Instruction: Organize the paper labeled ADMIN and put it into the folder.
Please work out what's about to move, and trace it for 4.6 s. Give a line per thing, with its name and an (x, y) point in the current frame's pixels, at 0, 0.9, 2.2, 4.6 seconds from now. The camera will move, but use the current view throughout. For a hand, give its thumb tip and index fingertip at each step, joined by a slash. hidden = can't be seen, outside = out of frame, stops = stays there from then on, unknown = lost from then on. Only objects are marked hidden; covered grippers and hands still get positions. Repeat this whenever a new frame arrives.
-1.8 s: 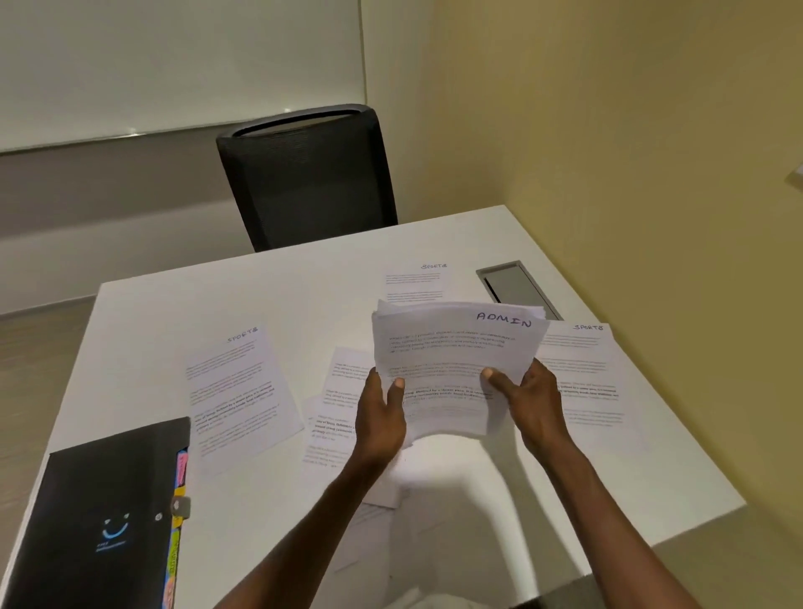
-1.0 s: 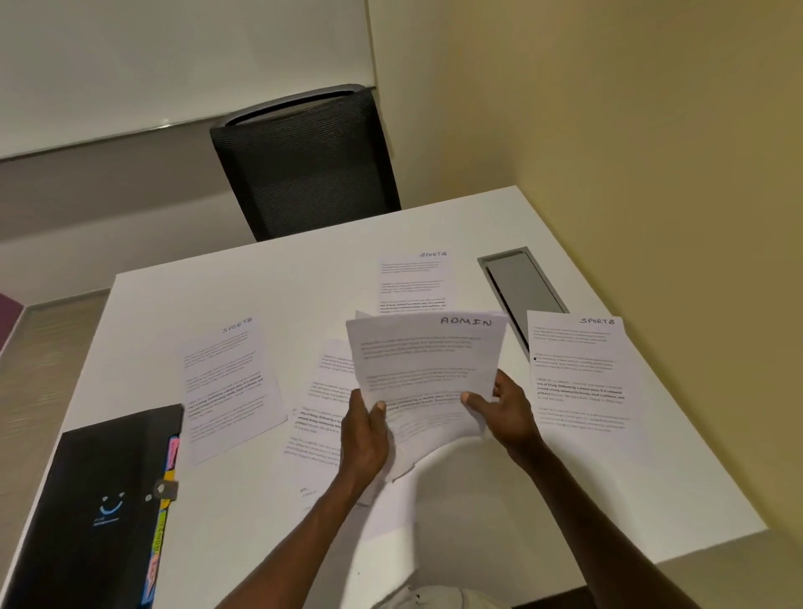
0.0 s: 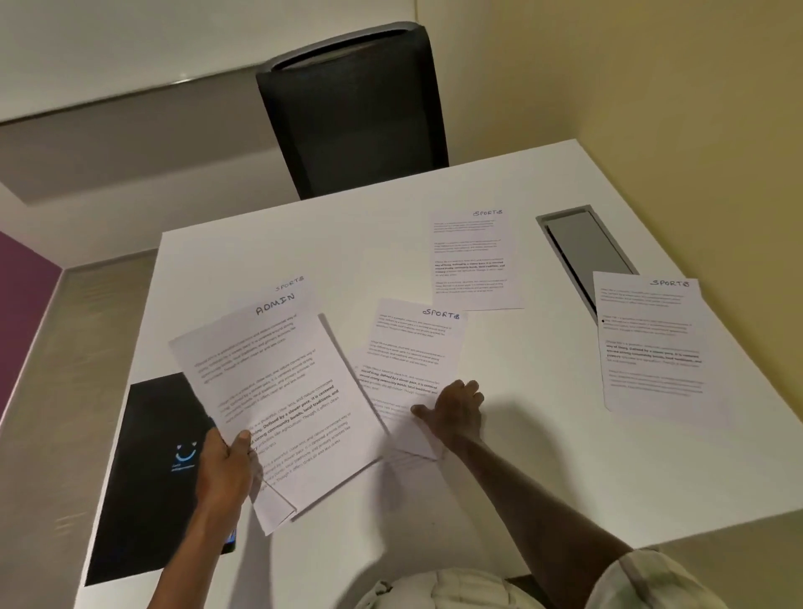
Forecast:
ADMIN paper stack: (276, 402) (270, 398) (258, 390) (260, 411)
SPORTS paper sheet: (408, 374) (405, 372) (509, 389) (510, 387)
left hand: (249, 435)/(244, 431) (223, 408)/(225, 401) (218, 412)/(220, 407) (236, 461)/(230, 461)
right hand: (414, 406)/(454, 395) (429, 408)/(455, 386) (514, 388)/(536, 385) (253, 424)/(309, 422)

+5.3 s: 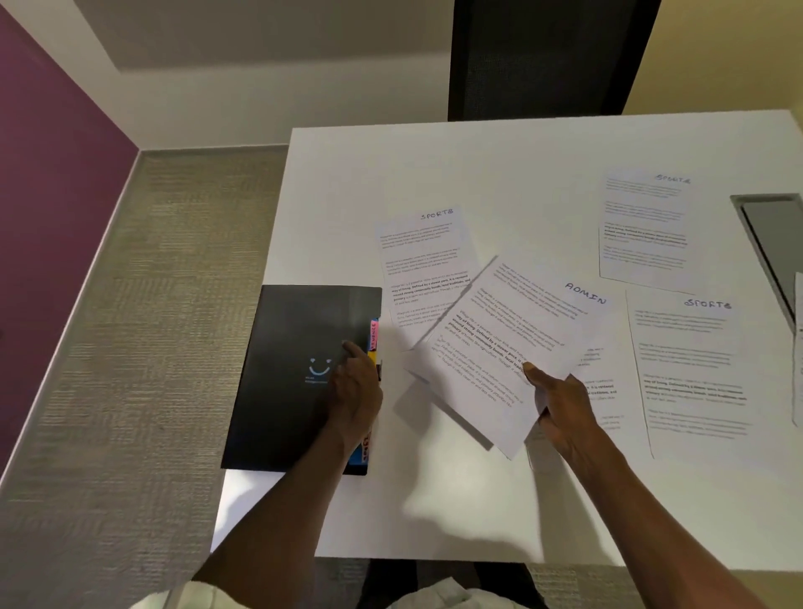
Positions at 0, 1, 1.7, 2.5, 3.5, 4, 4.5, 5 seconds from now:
ADMIN paper stack: (508, 352) (540, 280) (444, 292) (441, 261) (488, 254) (592, 177) (519, 287) (454, 299)
black expanding folder with blue pockets: (304, 377) (407, 362) (378, 367) (374, 357) (405, 352) (416, 358) (413, 359) (391, 371)
left hand: (374, 370)/(342, 339) (364, 349)/(368, 331) (430, 362)/(347, 354) (377, 368)/(358, 329) (377, 363)/(371, 322) (415, 353)/(400, 314) (404, 352)/(395, 319) (398, 346)/(390, 322)
right hand: (524, 367)/(530, 347) (572, 285)/(561, 258) (412, 355)/(444, 316) (385, 330)/(421, 294) (458, 284)/(476, 287) (569, 234)/(554, 214) (533, 290)/(582, 206) (491, 319)/(546, 228)

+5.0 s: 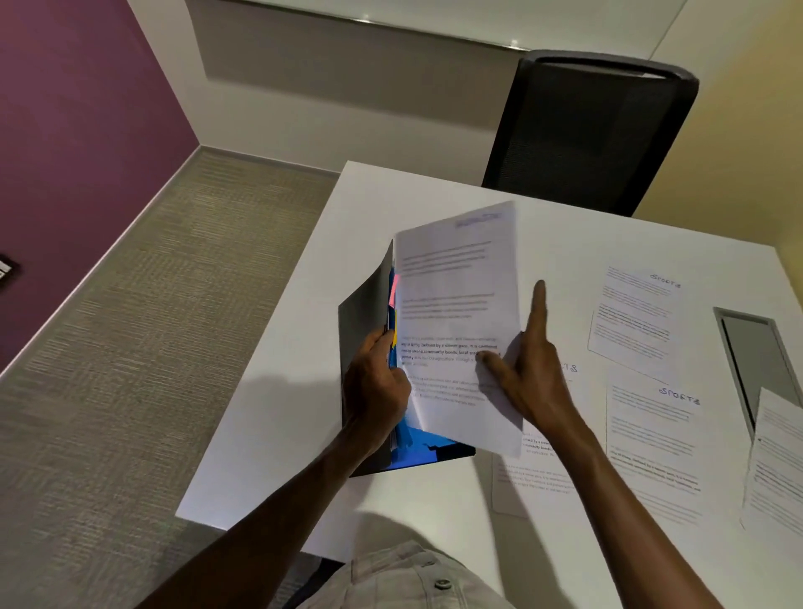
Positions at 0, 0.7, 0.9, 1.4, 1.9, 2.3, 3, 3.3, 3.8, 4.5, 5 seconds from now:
ADMIN paper stack: (459, 326) (417, 331) (412, 330) (415, 337) (388, 341) (368, 338) (335, 361) (320, 364) (288, 363) (294, 372) (308, 378)
black expanding folder with blue pockets: (391, 377) (390, 376) (389, 373) (396, 369) (387, 367) (382, 365) (369, 365) (362, 366) (350, 366) stops
left hand: (402, 357)/(400, 335) (393, 358)/(382, 333) (385, 357)/(376, 332) (397, 364)/(382, 337) (365, 365)/(359, 332) (370, 363)/(356, 328) (345, 363)/(331, 341) (321, 355)/(315, 372) (311, 364)/(318, 372) (328, 358)/(317, 371) (312, 361)/(304, 371)
right hand: (486, 350)/(546, 286) (437, 353)/(468, 289) (435, 350)/(464, 291) (430, 358)/(447, 297) (394, 348)/(397, 337) (378, 343)/(387, 326) (398, 351)/(397, 359) (392, 347)/(380, 354) (369, 344)/(361, 361) (388, 355)/(379, 363) (400, 339)/(394, 341)

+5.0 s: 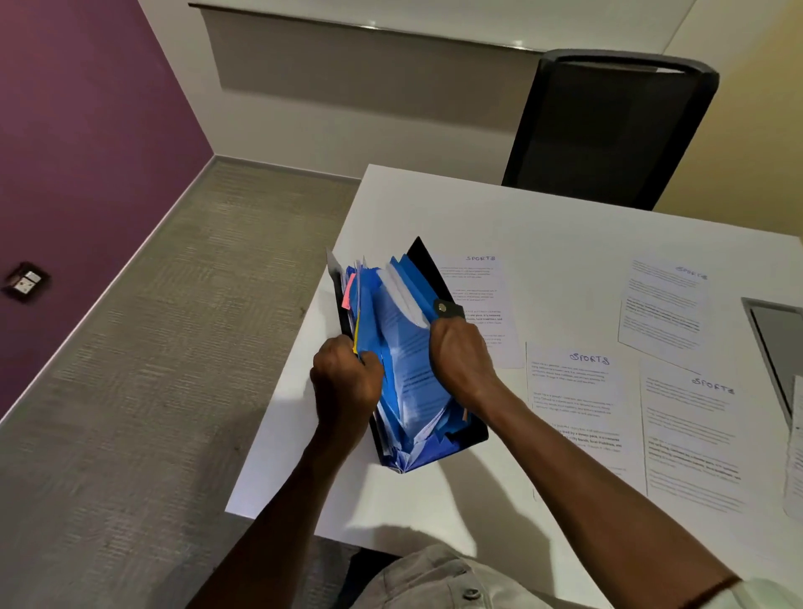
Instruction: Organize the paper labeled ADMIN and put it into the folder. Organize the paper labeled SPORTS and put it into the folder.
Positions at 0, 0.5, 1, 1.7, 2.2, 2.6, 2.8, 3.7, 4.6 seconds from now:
ADMIN paper stack: (409, 358) (417, 342) (415, 329) (449, 307) (449, 307) (449, 307) (449, 307) hidden hidden
black expanding folder with blue pockets: (404, 360) (407, 353) (412, 349) (434, 348) (430, 346) (420, 348) (417, 349) (381, 364) (360, 367)
left hand: (362, 355)/(357, 365) (369, 351)/(367, 357) (383, 341)/(382, 356) (407, 335)/(396, 346) (415, 343)/(414, 323) (459, 338)/(408, 314) (458, 339)/(411, 311) (429, 383)/(428, 351) (408, 390)/(410, 382)
right hand: (445, 332)/(437, 335) (442, 318)/(426, 323) (421, 331)/(414, 328) (479, 314)/(500, 296) (467, 325)/(463, 336) (464, 335)/(457, 340) (462, 335)/(455, 340) (431, 417)/(444, 404) (494, 445)/(490, 440)

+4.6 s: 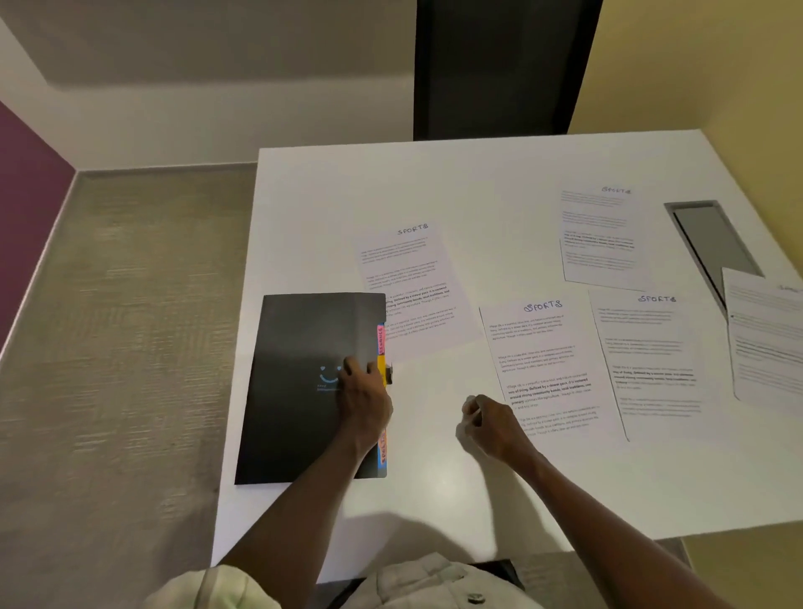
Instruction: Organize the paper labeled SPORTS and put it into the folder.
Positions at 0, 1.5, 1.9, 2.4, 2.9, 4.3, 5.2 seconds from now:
SPORTS paper sheet: (542, 374) (542, 374) (542, 374) (542, 374) (542, 374) (556, 306) (544, 293)
SPORTS paper sheet: (414, 291) (448, 237) (429, 228) (520, 194) (568, 290) (535, 314) hidden
left hand: (372, 395)/(371, 385) (398, 335)/(403, 325) (393, 338)/(396, 313) (425, 273)/(399, 284) (443, 316)/(446, 303) (431, 323)/(433, 312) (504, 314)/(487, 298)
right hand: (473, 426)/(467, 422) (431, 329)/(466, 293) (456, 299)/(459, 297) (518, 260)/(524, 259) (561, 331)/(571, 336) (617, 291)/(617, 286) (594, 304)/(596, 284)

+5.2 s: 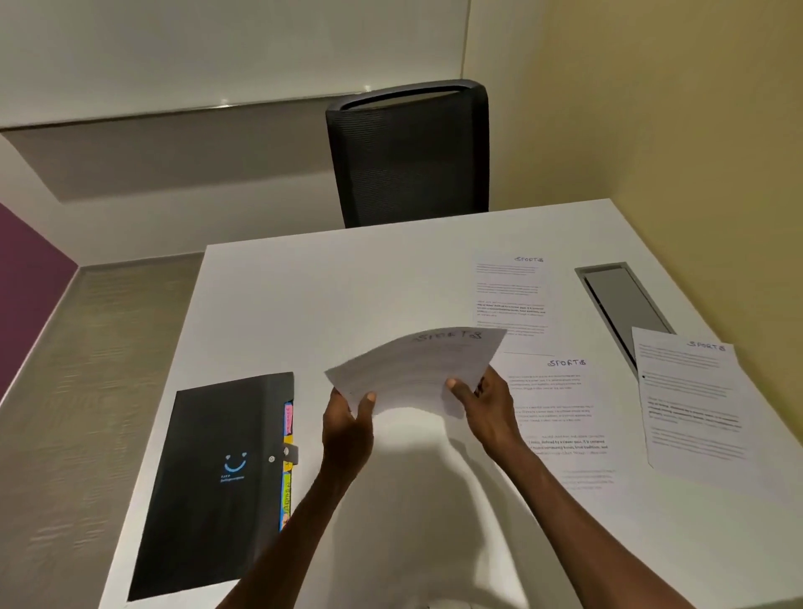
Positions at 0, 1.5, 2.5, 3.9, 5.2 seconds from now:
SPORTS paper sheet: (561, 429) (551, 438) (528, 367) (551, 368) (531, 376)
SPORTS paper sheet: (417, 370) (451, 401) (448, 354) hidden hidden
left hand: (369, 395)/(358, 379) (423, 410)/(422, 401) (465, 383)/(470, 374) (524, 391)/(516, 377) (518, 390)/(528, 383)
right hand: (453, 380)/(455, 361) (581, 443)/(621, 428) (582, 365)/(580, 363) (602, 395)/(605, 379) (704, 429)/(757, 429)

